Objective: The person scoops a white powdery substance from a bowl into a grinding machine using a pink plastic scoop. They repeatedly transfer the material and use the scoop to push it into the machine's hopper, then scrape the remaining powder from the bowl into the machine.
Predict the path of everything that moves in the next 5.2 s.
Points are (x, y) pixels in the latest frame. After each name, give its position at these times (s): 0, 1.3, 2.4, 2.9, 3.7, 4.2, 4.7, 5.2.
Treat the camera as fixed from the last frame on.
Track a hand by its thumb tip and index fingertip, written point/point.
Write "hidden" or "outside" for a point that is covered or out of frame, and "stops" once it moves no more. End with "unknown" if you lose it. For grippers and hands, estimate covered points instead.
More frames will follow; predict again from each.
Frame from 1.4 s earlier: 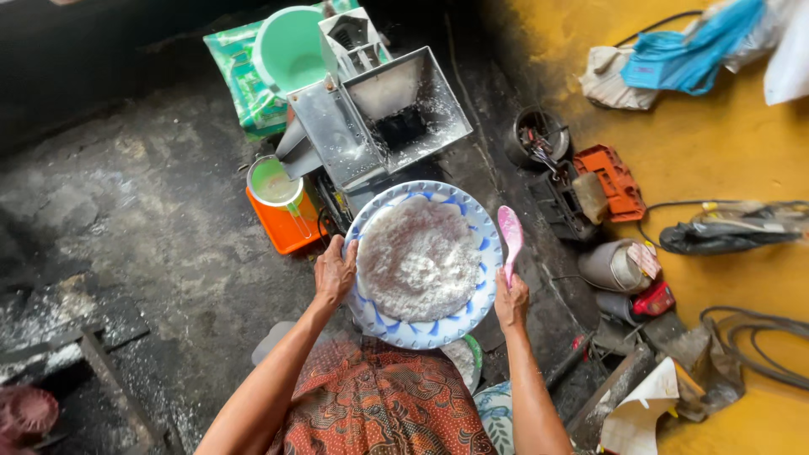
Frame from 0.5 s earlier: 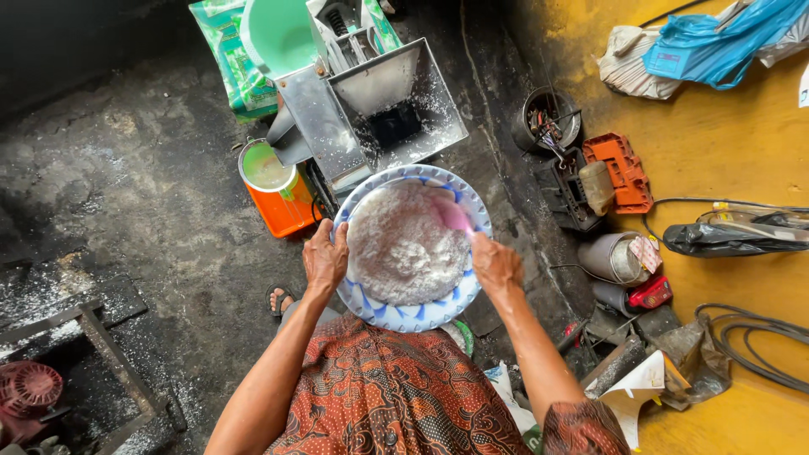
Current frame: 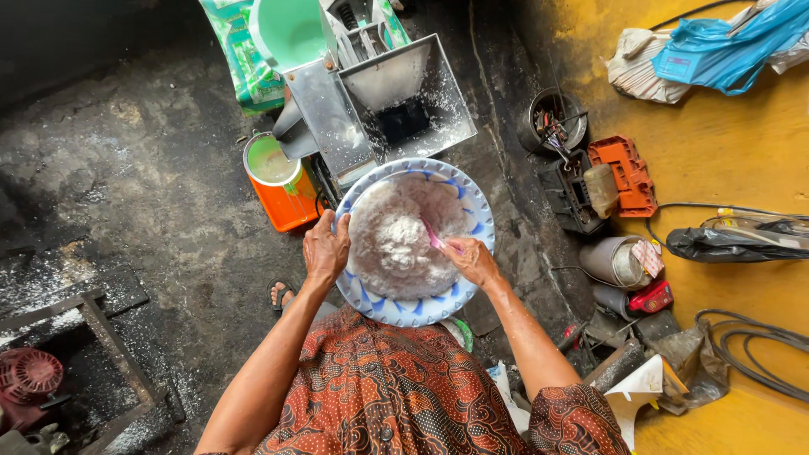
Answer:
pink plastic scoop: (432, 236) (484, 184) (442, 236) (425, 121) (433, 258) (431, 246) (450, 230) (424, 109)
right hand: (445, 249)/(444, 253) (517, 218)/(515, 212) (461, 252)/(455, 244) (446, 137)/(446, 145) (451, 274)/(450, 278) (443, 255)/(438, 247) (476, 254)/(466, 246) (450, 131)/(459, 142)

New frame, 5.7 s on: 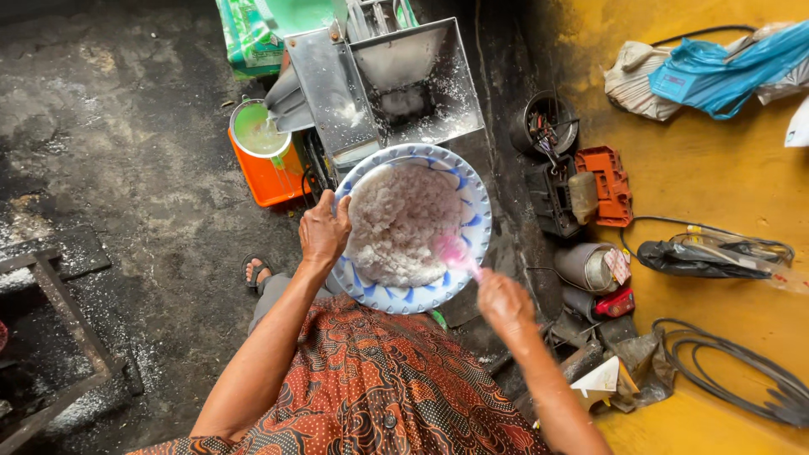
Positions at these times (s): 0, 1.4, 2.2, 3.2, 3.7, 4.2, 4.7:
pink plastic scoop: (456, 255) (460, 187) (464, 178) (434, 243) (463, 152) (468, 93) (462, 245)
right hand: (491, 296)/(498, 288) (486, 213)/(474, 209) (498, 217)/(493, 202) (447, 260)/(443, 251) (485, 173)/(478, 167) (500, 142)/(494, 123) (478, 273)/(474, 279)

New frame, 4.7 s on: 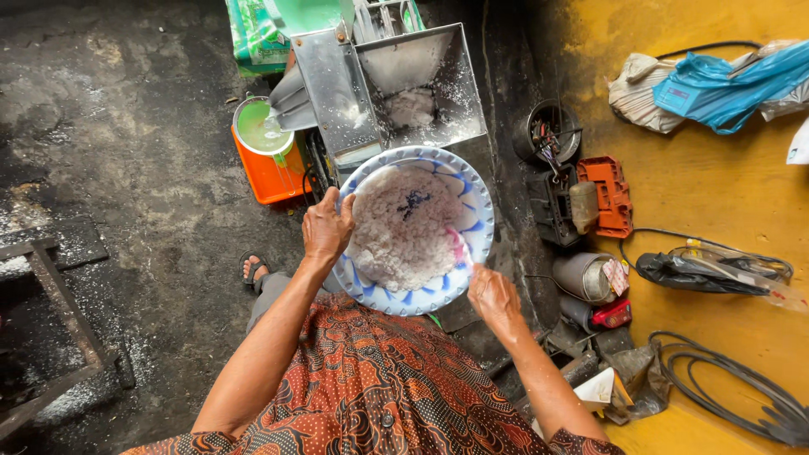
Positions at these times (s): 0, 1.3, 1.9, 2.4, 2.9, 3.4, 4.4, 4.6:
pink plastic scoop: (460, 250) (457, 214) (468, 89) (428, 184) (454, 216) (407, 245) (458, 109) (454, 73)
right hand: (475, 278)/(471, 285) (474, 242)/(466, 233) (499, 145)/(490, 125) (445, 207)/(460, 222) (470, 245)/(466, 241) (417, 257)/(413, 246) (475, 138)/(467, 124) (483, 118)/(476, 101)

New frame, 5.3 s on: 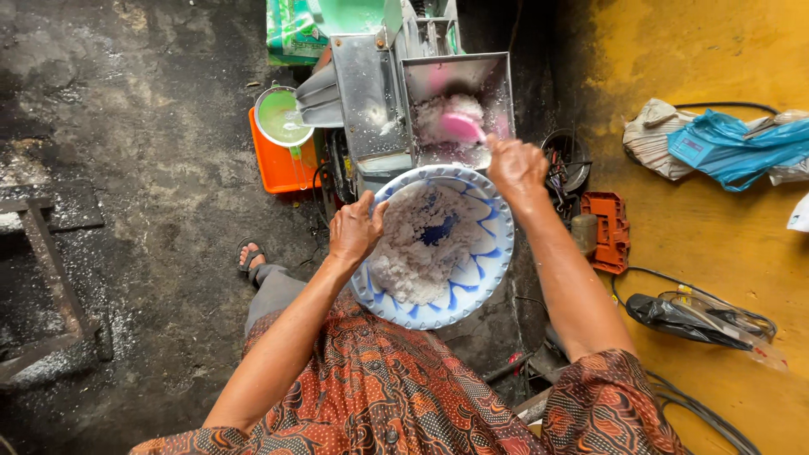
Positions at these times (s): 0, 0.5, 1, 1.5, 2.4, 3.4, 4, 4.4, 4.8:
pink plastic scoop: (465, 129) (455, 135) (470, 118) (491, 133) (479, 122) (476, 110) (550, 170) (501, 277) (491, 265)
left hand: (385, 205)/(372, 212) (386, 205)/(375, 212) (387, 207)/(374, 214) (388, 206)/(375, 213) (389, 207)/(376, 213) (388, 208)/(377, 215) (389, 209)/(377, 216) (388, 213)/(375, 220) (383, 234)/(367, 231)
right hand: (486, 141)/(500, 168) (480, 134)/(495, 159) (496, 120)/(501, 139) (521, 139)/(524, 159) (512, 137)/(514, 151) (504, 126)/(501, 137) (549, 216)/(543, 225) (478, 306)/(468, 309) (473, 298)/(469, 300)

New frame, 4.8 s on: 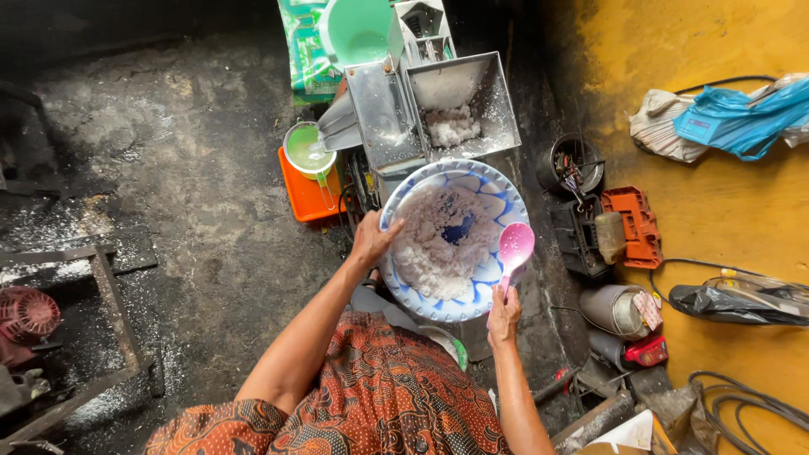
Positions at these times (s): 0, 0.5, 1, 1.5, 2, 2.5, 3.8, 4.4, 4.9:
blue and white patterned bowl: (454, 240) (454, 244) (460, 243) (463, 256) (462, 256) (454, 252) (450, 242) stops
pink plastic scoop: (513, 253) (516, 257) (521, 262) (526, 275) (521, 279) (507, 276) (485, 107) (468, 121) (451, 123)
left hand: (406, 222)/(392, 224) (404, 226)/(397, 220) (401, 229)/(407, 221) (392, 232)/(396, 211) (388, 238)/(397, 201) (398, 227)/(409, 201) (391, 244)/(397, 227) stops
right hand: (500, 286)/(496, 289) (500, 288)/(491, 290) (504, 294)/(495, 294) (506, 303)/(505, 313) (505, 306)/(498, 311) (491, 306)/(482, 307) (499, 119)/(509, 147) (485, 131)/(486, 146) (471, 127)/(475, 147)

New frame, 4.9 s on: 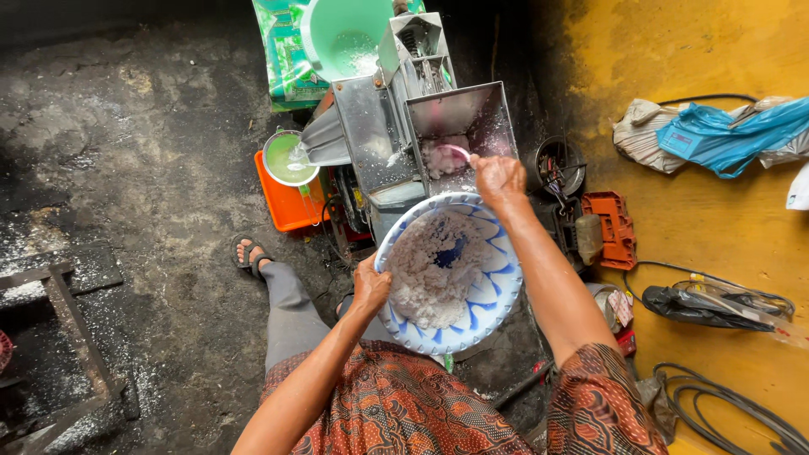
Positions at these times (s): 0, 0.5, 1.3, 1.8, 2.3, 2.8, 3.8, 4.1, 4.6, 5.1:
pink plastic scoop: (455, 154) (460, 150) (497, 259) (437, 279) (456, 279) (508, 163) (477, 298) (436, 308) (474, 274) (519, 205)
right hand: (477, 162)/(478, 179) (487, 151)/(487, 169) (513, 278)/(525, 297) (443, 292)/(441, 282) (471, 300)/(468, 287) (523, 185)/(520, 172) (499, 318)/(493, 329) (446, 326)/(444, 321) (484, 307)/(483, 293) (534, 244)/(529, 231)

